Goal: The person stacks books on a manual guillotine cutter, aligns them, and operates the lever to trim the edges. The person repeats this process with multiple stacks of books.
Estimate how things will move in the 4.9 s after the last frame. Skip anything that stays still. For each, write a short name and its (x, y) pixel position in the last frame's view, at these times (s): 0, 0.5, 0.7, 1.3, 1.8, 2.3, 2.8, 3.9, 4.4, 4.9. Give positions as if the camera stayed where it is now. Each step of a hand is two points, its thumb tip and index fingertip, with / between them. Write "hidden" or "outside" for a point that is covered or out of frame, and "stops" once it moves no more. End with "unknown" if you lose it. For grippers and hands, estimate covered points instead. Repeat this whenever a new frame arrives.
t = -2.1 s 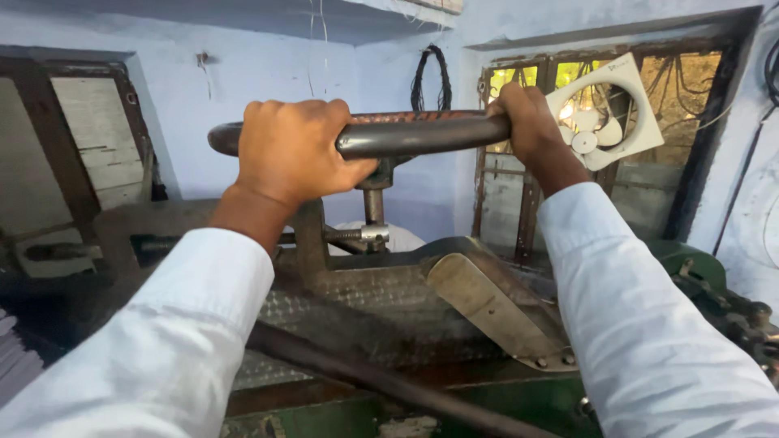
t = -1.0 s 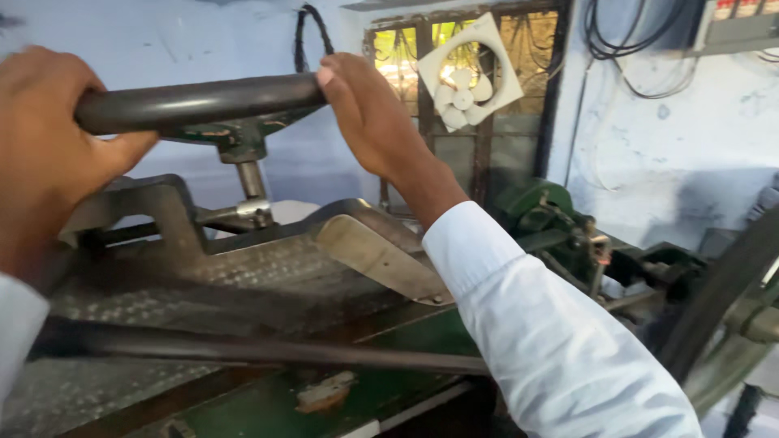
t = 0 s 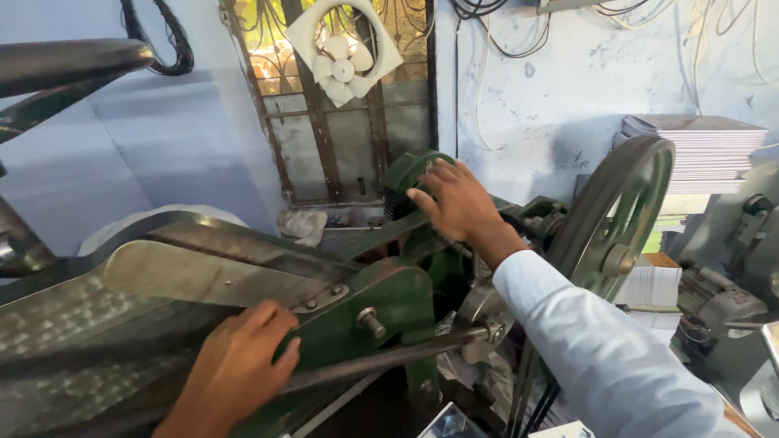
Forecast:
bent metal control lever: (462, 244) (482, 240) (481, 241) (476, 232) (486, 233) (502, 241) (501, 241) (499, 238) (506, 243) (506, 243)
left hand: (294, 346)/(293, 324) (293, 366)/(291, 346) (292, 368)/(287, 355) (296, 366)/(282, 369) (296, 359)/(277, 376) (300, 343)/(280, 364) (317, 345)/(299, 367) (281, 375)/(247, 393) (307, 379)/(276, 396) (291, 404)/(274, 410)
right hand: (414, 195)/(423, 177) (470, 216)/(480, 213) (459, 215)/(468, 210) (429, 215)/(438, 218) (438, 217)/(449, 216) (457, 229)/(468, 227) (449, 224)/(464, 230) (438, 236)/(451, 235) (410, 280)/(416, 280) (329, 372)/(341, 381)

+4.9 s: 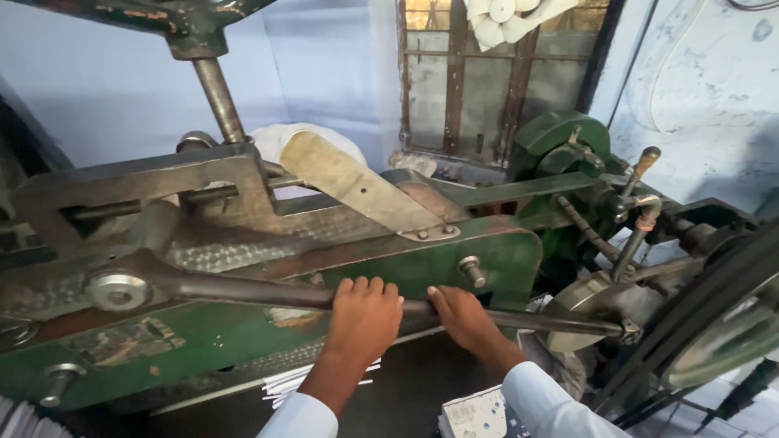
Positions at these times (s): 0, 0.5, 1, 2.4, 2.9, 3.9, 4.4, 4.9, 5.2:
dark metal handwheel: (177, 10) (177, 10) (177, 10) (177, 10) (177, 10) (177, 10) (177, 10) outside outside
left hand: (401, 301)/(387, 302) (350, 305)/(325, 300) (324, 310)/(301, 300) (207, 291)/(189, 269) (191, 290)/(183, 246) (143, 264)/(124, 251) (77, 217)/(56, 235) (74, 221)/(63, 234) (82, 223)/(63, 237)
right hand: (433, 291)/(440, 303) (425, 295)/(431, 307) (406, 300)/(411, 311) (325, 288)/(330, 290) (319, 277)/(324, 277) (297, 275)/(302, 272) (97, 183)/(103, 176) outside outside

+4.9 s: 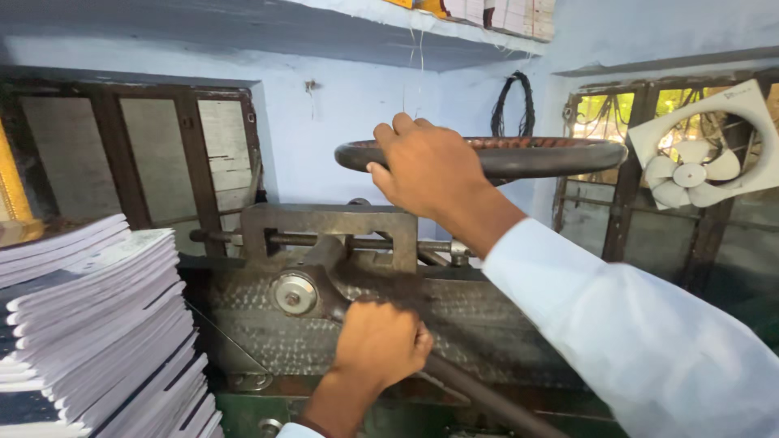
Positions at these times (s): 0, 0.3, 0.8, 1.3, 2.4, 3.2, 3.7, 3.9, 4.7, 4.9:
left hand: (423, 336)/(407, 342) (423, 337)/(401, 342) (431, 331)/(413, 325) (416, 334)/(397, 335) (429, 330)/(409, 327) (429, 341)/(412, 339) (420, 388)/(422, 371) outside/(427, 423) outside outside
right hand: (373, 171)/(388, 146) (364, 180)/(366, 168) (354, 177)/(350, 157) (354, 173)/(350, 159) (608, 210)/(614, 207) (551, 330)/(548, 306) outside outside outside outside

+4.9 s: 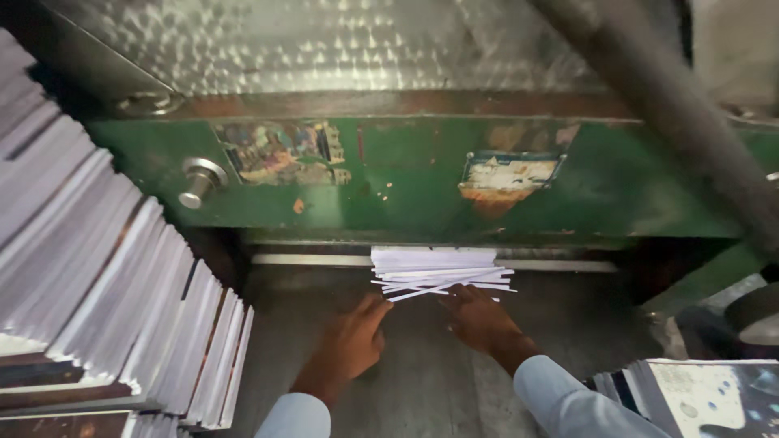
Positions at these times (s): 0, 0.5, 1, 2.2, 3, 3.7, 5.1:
bunch of white paper strips: (441, 277) (440, 279) (435, 276) (406, 325) hidden hidden hidden
small stack of blue and white books: (433, 254) (433, 254) (433, 254) (433, 254) (433, 254) (433, 254) (441, 283)
left hand: (379, 335)/(388, 305) (378, 359)/(378, 323) (375, 333)/(378, 322) (384, 333)/(374, 327) (376, 358)/(356, 338) (405, 274)/(378, 255) (396, 325)/(384, 307)
right hand: (451, 329)/(438, 293) (444, 302)/(435, 278) (428, 292)/(433, 261) (410, 351)/(413, 348) (415, 387)/(419, 379) (486, 279)/(488, 267) (504, 307)/(498, 311)

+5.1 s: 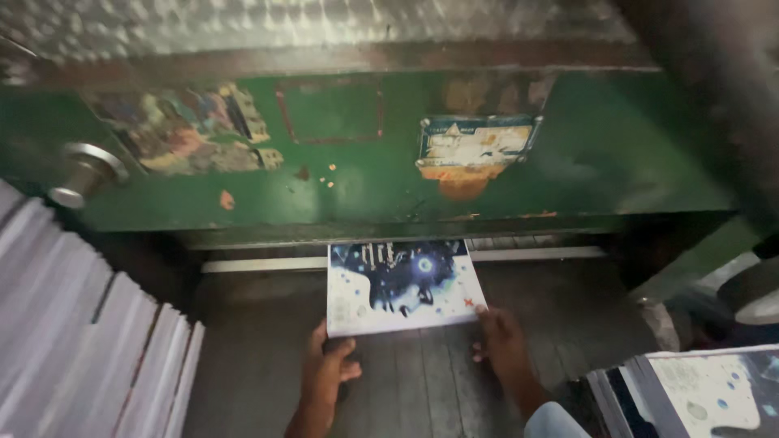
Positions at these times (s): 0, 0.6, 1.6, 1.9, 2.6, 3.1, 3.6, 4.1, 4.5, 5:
small stack of blue and white books: (403, 287) (398, 379) (415, 437) outside outside outside outside outside outside outside
left hand: (350, 342)/(339, 321) outside/(318, 429) outside outside/(309, 421) outside outside outside outside outside outside
right hand: (480, 310)/(475, 315) (501, 416)/(503, 418) (492, 402)/(493, 390) outside outside/(505, 435) outside outside/(510, 427) outside outside outside

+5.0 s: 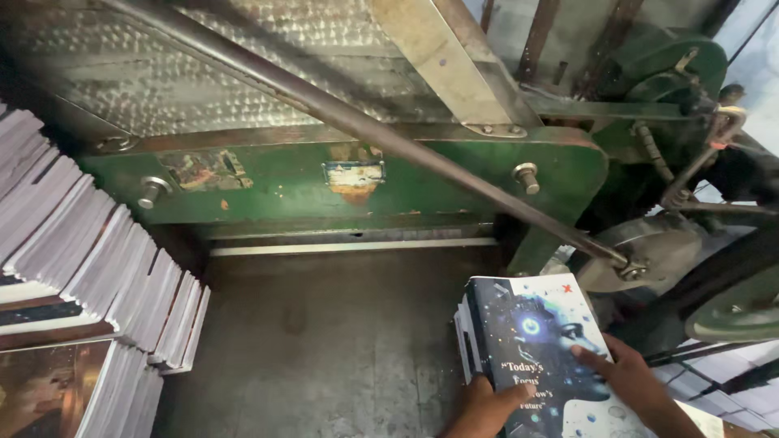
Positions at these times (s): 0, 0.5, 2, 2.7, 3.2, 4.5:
small stack of blue and white books: (548, 361) (548, 366) (547, 375) (545, 365) (548, 363) (447, 358)
left hand: (527, 390)/(518, 369) (534, 397)/(527, 387) (537, 403)/(515, 398) (530, 382)/(522, 382) (525, 380)/(517, 382) (219, 346)/(227, 342)
right hand: (577, 351)/(578, 348) (575, 358)/(575, 354) (568, 356)/(586, 361) (567, 356)/(566, 372) (567, 359)/(566, 367) (305, 339)/(316, 324)

